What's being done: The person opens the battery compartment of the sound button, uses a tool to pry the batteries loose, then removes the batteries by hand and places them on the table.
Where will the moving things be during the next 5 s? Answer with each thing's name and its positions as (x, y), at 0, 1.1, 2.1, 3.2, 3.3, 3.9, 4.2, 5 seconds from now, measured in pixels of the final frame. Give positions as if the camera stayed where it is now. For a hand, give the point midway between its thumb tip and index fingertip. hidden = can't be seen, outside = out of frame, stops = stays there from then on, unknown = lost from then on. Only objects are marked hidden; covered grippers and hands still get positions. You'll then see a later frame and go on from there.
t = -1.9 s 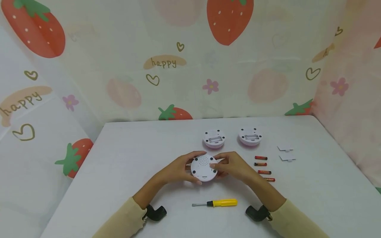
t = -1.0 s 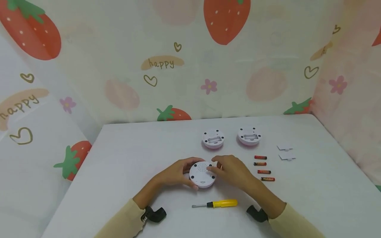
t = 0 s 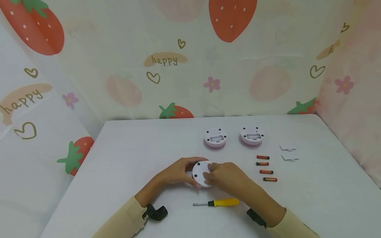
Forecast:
white battery cover: (202, 178) (202, 178) (203, 174) (205, 167) (211, 168) (261, 158) (281, 162) (291, 167)
right hand: (202, 176) (208, 180) (204, 174) (212, 171) (217, 170) (260, 160) (275, 163) (288, 168)

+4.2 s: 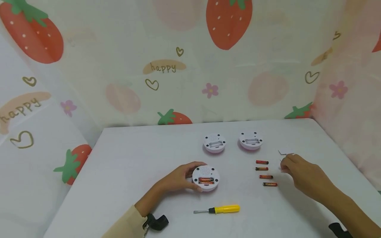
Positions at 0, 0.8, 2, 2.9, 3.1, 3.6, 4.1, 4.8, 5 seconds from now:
white battery cover: (281, 166) (291, 171) hidden (293, 173) stops
yellow-handled screwdriver: (218, 210) (218, 210) (218, 210) (216, 208) (217, 202) (221, 178) (225, 171) (230, 164) (228, 163)
right hand: (275, 168) (287, 172) (247, 177) (215, 205) (215, 200) (219, 179) (222, 171) (226, 165) (224, 164)

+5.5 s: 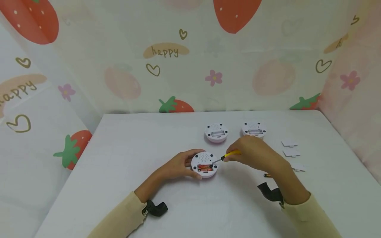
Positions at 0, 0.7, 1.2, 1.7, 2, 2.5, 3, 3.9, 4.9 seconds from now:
right hand: (221, 156) (218, 159) (218, 158) (218, 158) (218, 159) (219, 160) (219, 160) (220, 162) (217, 164)

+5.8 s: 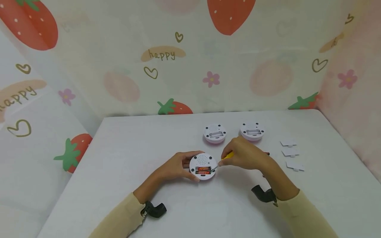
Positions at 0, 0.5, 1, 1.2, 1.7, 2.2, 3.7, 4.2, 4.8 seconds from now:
yellow-handled screwdriver: (225, 159) (226, 159) (226, 159) (226, 159) (228, 161) (231, 169) (211, 204) (211, 207) (211, 207)
right hand: (216, 161) (216, 161) (216, 162) (217, 162) (222, 164) (225, 171) (204, 202) (204, 175) (195, 168)

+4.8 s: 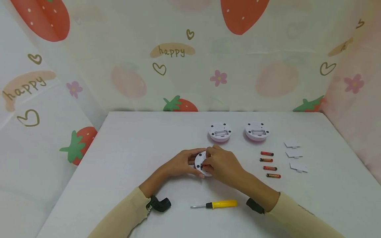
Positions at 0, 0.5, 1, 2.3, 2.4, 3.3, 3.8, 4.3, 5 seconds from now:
red battery: (206, 166) (208, 165) (210, 163) (275, 189) stops
right hand: (200, 165) (200, 165) (207, 164) (264, 186) (265, 186) (264, 183) (256, 178) (218, 163) (209, 162)

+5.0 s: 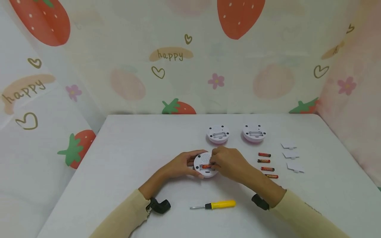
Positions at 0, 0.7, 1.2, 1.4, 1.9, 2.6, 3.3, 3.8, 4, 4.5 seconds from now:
red battery: (208, 166) (221, 166) (245, 177) (254, 182) (270, 190) (275, 197) stops
right hand: (208, 164) (219, 165) (243, 175) (251, 179) (266, 187) (271, 193) (271, 193) (270, 193) (264, 185) (228, 162)

